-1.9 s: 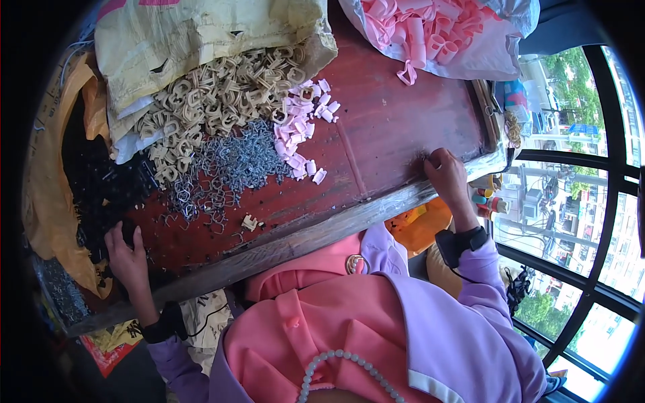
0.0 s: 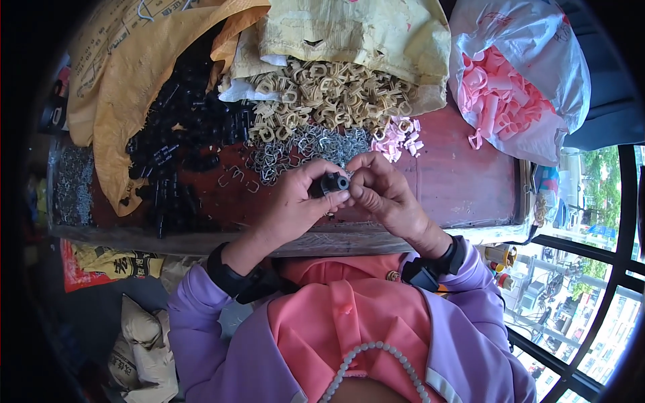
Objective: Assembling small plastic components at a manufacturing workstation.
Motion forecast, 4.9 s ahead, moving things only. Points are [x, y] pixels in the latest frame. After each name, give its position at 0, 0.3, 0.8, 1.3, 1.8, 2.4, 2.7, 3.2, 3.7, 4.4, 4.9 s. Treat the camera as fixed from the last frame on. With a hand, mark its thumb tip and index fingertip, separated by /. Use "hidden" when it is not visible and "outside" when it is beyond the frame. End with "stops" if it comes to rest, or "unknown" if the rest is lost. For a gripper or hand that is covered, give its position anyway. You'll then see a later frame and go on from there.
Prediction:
black plastic valve body: [331, 183] [332, 178] [323, 174] [342, 180] [339, 179] [235, 185] [242, 184] [279, 175] [312, 167] [320, 174] [322, 180]
U-shaped metal clip: hidden hidden hidden hidden hidden hidden hidden [308, 174] [326, 172] [329, 184] hidden
left hand: [341, 193]/[341, 183] [350, 183]/[347, 177] [342, 183]/[346, 177] [329, 179]/[348, 170] [330, 183]/[344, 176] [223, 192]/[236, 182] [231, 192]/[243, 182] [265, 183]/[277, 173] [298, 178]/[311, 163] [306, 184]/[317, 169] [309, 188]/[323, 178]
right hand: [357, 189]/[350, 173] [360, 180]/[352, 166] [354, 185]/[355, 185] [356, 198]/[353, 185] [347, 195]/[343, 185] [307, 180]/[301, 170] [301, 180]/[297, 170] [312, 165]/[308, 161] [330, 167]/[326, 170] [341, 182]/[343, 178] [336, 196]/[338, 191]

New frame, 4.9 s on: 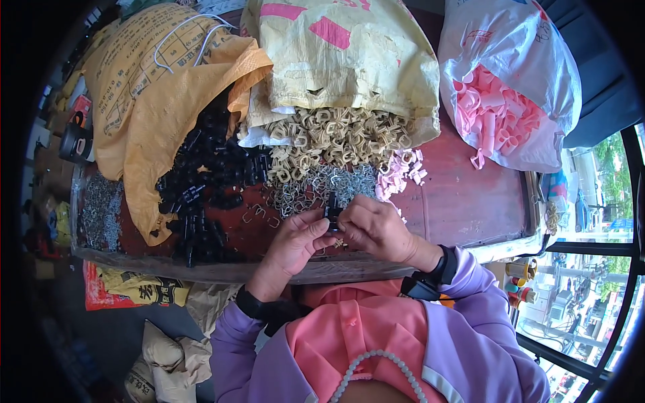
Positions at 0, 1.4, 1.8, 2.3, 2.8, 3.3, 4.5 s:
black plastic valve body: [333, 214] [319, 205] [337, 208] [341, 225] [341, 216] [343, 210] [355, 215]
left hand: [322, 222]/[333, 212] [311, 213]/[319, 206] [327, 218]/[336, 209] [329, 222]/[339, 215] [327, 217]/[334, 213] [331, 214]/[343, 212] [347, 226]/[354, 218]
right hand: [345, 227]/[346, 222] [357, 169]/[361, 163] [346, 211]/[349, 213] [334, 217]/[345, 214] [339, 199]/[344, 207] [351, 201]/[357, 201] [389, 218]/[381, 203]

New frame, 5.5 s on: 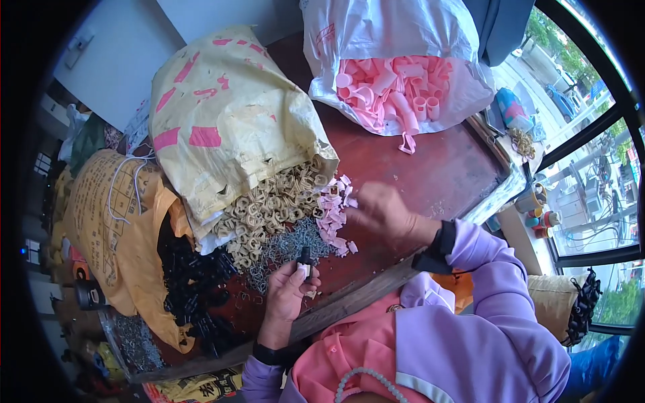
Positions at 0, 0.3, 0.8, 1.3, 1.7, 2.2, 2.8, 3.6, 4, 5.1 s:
black plastic valve body: [304, 263] [310, 257] [330, 254] hidden hidden hidden hidden hidden hidden hidden
black plastic valve body: hidden hidden hidden hidden hidden hidden hidden [229, 302] [251, 301] [314, 281]
pink plastic sleeve with window: hidden [405, 113] [348, 246] [343, 262] [337, 265] [346, 281] hidden hidden hidden hidden
small pale pink button: [303, 270] [310, 264] [325, 259] hidden hidden hidden hidden hidden hidden hidden
left hand: [300, 271]/[309, 264] [308, 264]/[312, 256] [316, 261]/[320, 248] [322, 276]/[329, 263] [318, 266]/[326, 258] [324, 274]/[324, 254] [228, 291]/[216, 281] [231, 305]/[227, 292] [243, 306]/[243, 295] [306, 287]/[316, 271]
right hand: [350, 213]/[355, 201] [408, 133]/[419, 123] [366, 245]/[343, 238] [355, 264]/[332, 257] [350, 270]/[330, 257] [352, 306]/[305, 277] [476, 258]/[476, 248] [331, 273]/[334, 264] [322, 274]/[327, 268] [324, 288]/[320, 283]

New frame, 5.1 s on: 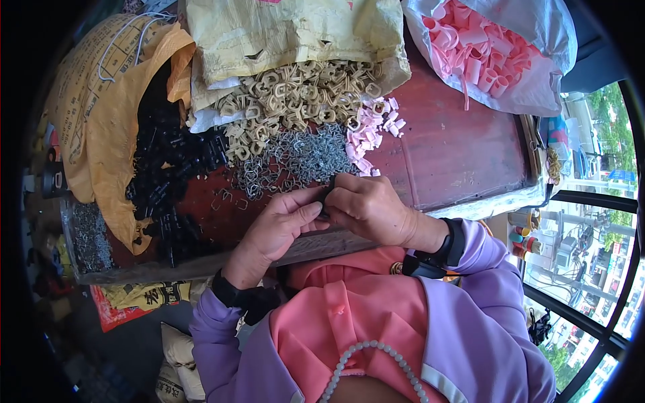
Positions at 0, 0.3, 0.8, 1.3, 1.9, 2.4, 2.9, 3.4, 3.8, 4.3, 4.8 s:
black plastic valve body: [326, 198] [317, 199] [236, 198] [238, 193] [253, 183] [252, 175] [269, 172] [308, 165] [325, 177] [350, 207] [353, 211]
left hand: [314, 203]/[330, 188] [307, 204]/[324, 192] [228, 208]/[236, 198] [233, 202]/[238, 194] [245, 195]/[251, 188] [245, 189]/[251, 182] [260, 186]/[265, 177] [295, 181]/[301, 173] [316, 192]/[320, 183] [336, 220]/[344, 205] [342, 225]/[351, 208]
right hand: [335, 211]/[335, 203] [326, 210]/[326, 204] [275, 171]/[266, 161] [273, 168]/[276, 162] [275, 169]/[276, 165] [268, 166]/[278, 172] [283, 169]/[291, 175] [322, 165]/[324, 167] [363, 184]/[364, 189] [366, 220]/[370, 218] [363, 219]/[369, 215]

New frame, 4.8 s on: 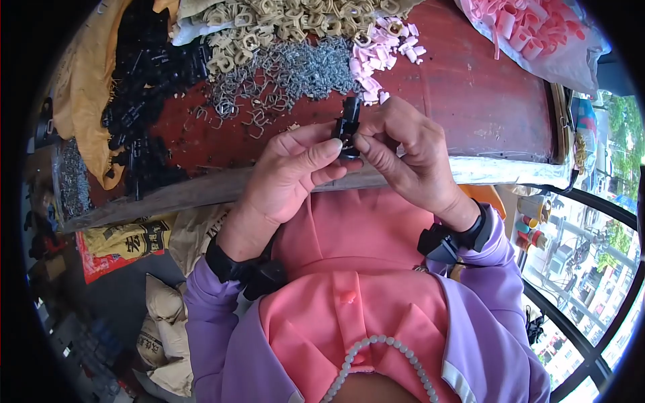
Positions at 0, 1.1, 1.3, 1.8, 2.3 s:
black plastic valve body: [348, 128] [332, 160] [283, 150] [278, 139] [325, 135]
beige plastic latch: [300, 139] [300, 139] [300, 139] [318, 118] [345, 131]
left hand: [330, 145]/[346, 128] [319, 167]/[336, 158] [270, 160]/[286, 148] [266, 150]/[281, 136] [309, 150]/[326, 129]
right hand: [360, 139]/[369, 135] [339, 180]/[344, 161] [322, 181]/[322, 156] [321, 125]/[326, 123] [342, 133]/[342, 130]

